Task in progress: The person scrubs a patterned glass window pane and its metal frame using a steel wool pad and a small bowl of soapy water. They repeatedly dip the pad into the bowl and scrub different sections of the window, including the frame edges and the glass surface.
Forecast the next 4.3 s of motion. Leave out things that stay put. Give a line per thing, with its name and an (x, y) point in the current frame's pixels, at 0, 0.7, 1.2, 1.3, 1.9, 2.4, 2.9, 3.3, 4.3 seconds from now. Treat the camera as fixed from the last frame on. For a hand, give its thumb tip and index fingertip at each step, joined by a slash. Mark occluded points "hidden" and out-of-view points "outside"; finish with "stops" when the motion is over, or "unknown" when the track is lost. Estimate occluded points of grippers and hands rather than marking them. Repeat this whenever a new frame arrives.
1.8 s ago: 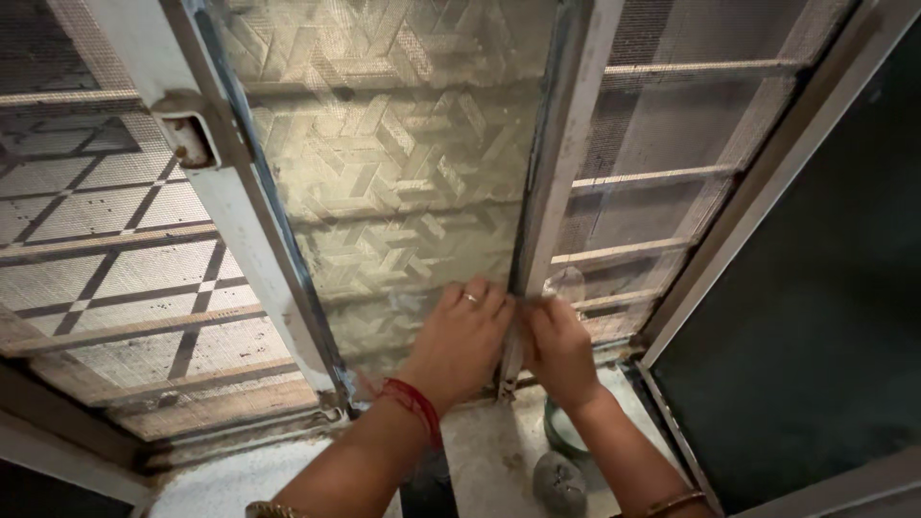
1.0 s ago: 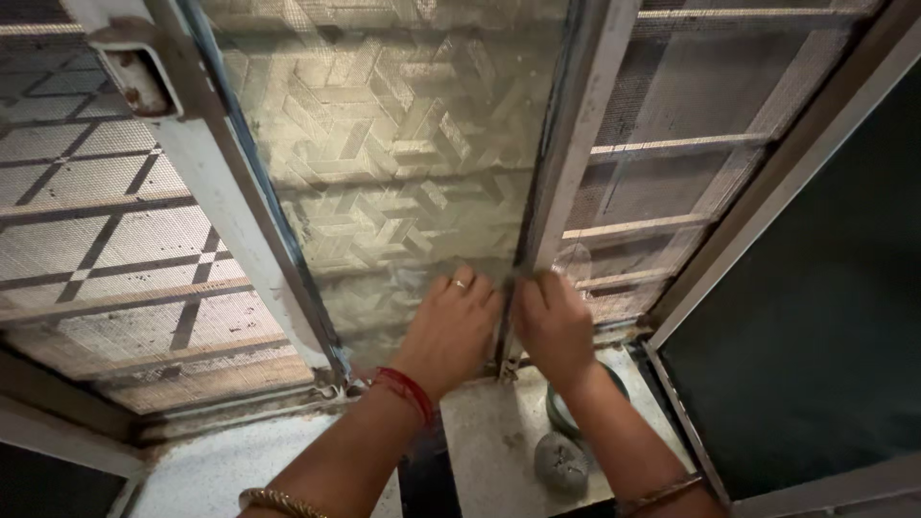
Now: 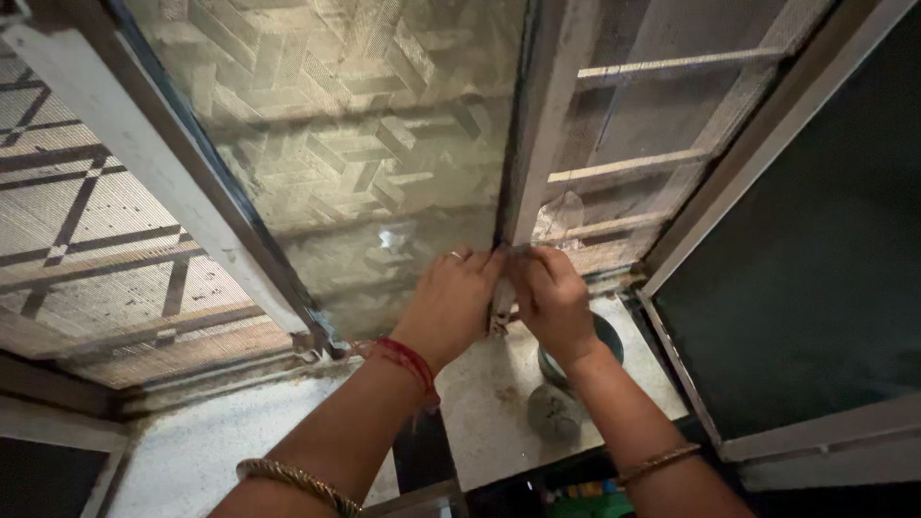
blue-green scouring pad: (518, 258) (520, 238) (507, 303) (506, 313) (516, 247) (490, 312) (505, 239) (502, 285) (500, 263)
left hand: (478, 295)/(497, 254) (485, 287)/(500, 238) (471, 344)/(489, 312) (475, 353)/(488, 325) (483, 288)/(498, 237) (464, 341)/(474, 310) (484, 290)/(486, 248) (477, 322)/(477, 298) (455, 284)/(474, 236)
right hand: (521, 273)/(514, 261) (528, 254)/(525, 243) (522, 316)/(509, 308) (515, 322)/(508, 318) (508, 265)/(504, 250) (497, 324)/(493, 313) (523, 255)/(510, 244) (512, 293)/(509, 285) (524, 272)/(510, 259)

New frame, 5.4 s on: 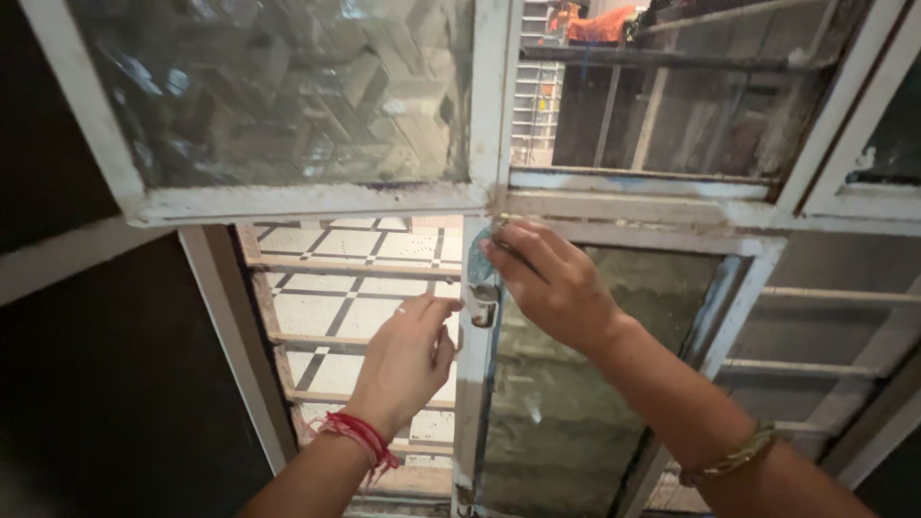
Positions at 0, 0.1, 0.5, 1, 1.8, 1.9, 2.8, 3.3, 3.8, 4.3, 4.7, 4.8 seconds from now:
blue-green scouring pad: (484, 259) (473, 262) (489, 276) (475, 283) (473, 307) (478, 309) (501, 308) (493, 311) (474, 314) (464, 305) (507, 328) (510, 332)
left hand: (443, 334)/(457, 307) (445, 330)/(459, 302) (446, 328)/(459, 308) (448, 319)/(456, 305) (433, 312)/(438, 301) (434, 313)/(437, 303) (431, 319)/(437, 306) (432, 320)/(436, 306) (434, 322)/(440, 307) (430, 325)/(436, 312) stops
right hand: (504, 263)/(486, 242) (497, 263)/(471, 240) (514, 277)/(479, 252) (493, 293)/(467, 257) (474, 308)/(469, 295) (482, 304)/(474, 292) (497, 306)/(494, 288) (488, 308)/(484, 292) (468, 311)/(468, 298) (467, 312)/(469, 298) (513, 335)/(514, 315) (516, 340)/(515, 316)

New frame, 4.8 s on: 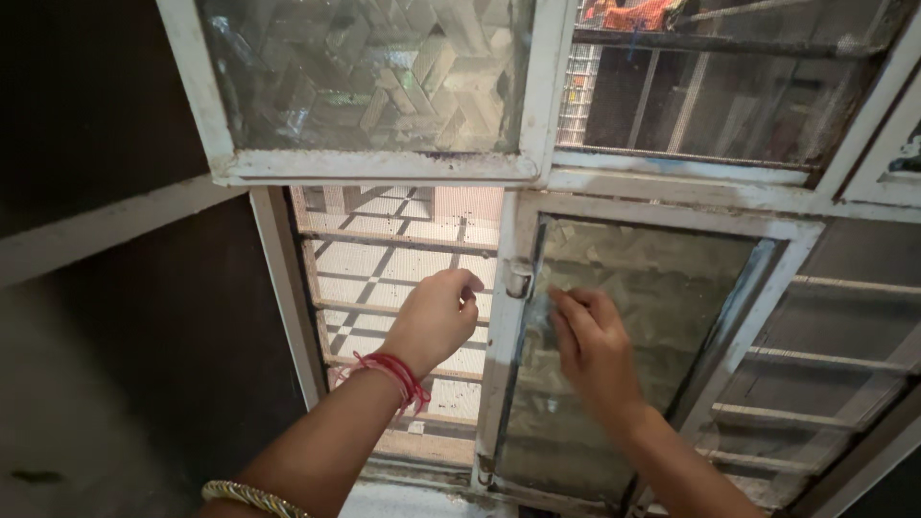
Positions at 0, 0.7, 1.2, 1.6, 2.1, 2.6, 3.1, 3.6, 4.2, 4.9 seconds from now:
blue-green scouring pad: (543, 309) (495, 315) (489, 353) (496, 404) outside outside outside outside (511, 445) (495, 355)
left hand: (469, 300)/(476, 290) (468, 342)/(474, 328) (468, 357)/(469, 350) (474, 374)/(476, 355) (477, 410)/(476, 400) (483, 476)/(483, 468) (468, 513)/(468, 500) (475, 509)/(473, 497) (485, 451)/(488, 437) (468, 371)/(469, 361)
right hand: (554, 312)/(554, 289) (514, 332)/(504, 313) (504, 373)/(487, 354) (521, 347)/(514, 335) (516, 407)/(508, 397) (500, 495)/(492, 484) outside/(491, 511) outside (508, 428)/(505, 410) (513, 368)/(507, 352)

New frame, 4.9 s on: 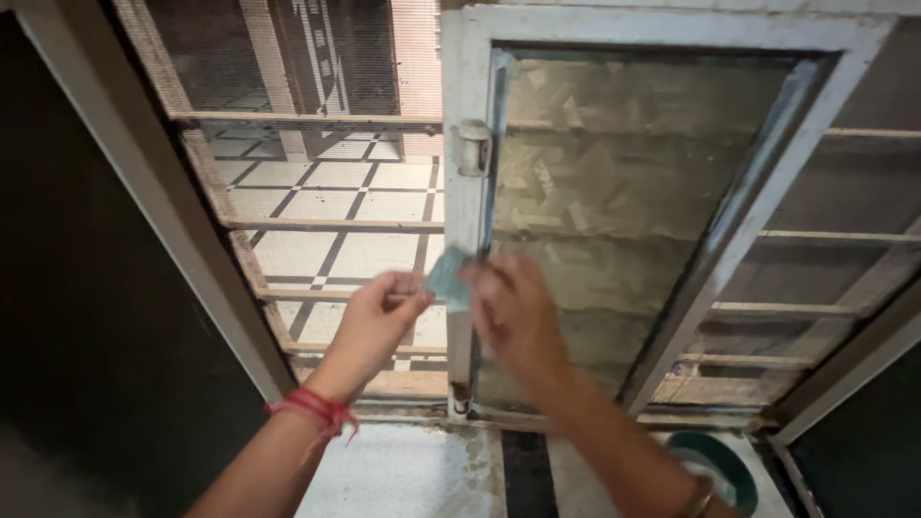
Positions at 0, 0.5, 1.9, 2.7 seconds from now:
blue-green scouring pad: (452, 276) (449, 311) (452, 278) (460, 360)
left hand: (426, 300)/(427, 288) (435, 320)/(437, 303) (426, 346)/(438, 330) (422, 369)/(432, 345)
right hand: (476, 290)/(466, 270) (468, 332)/(447, 306) (468, 275)/(449, 257) (473, 377)/(462, 352)

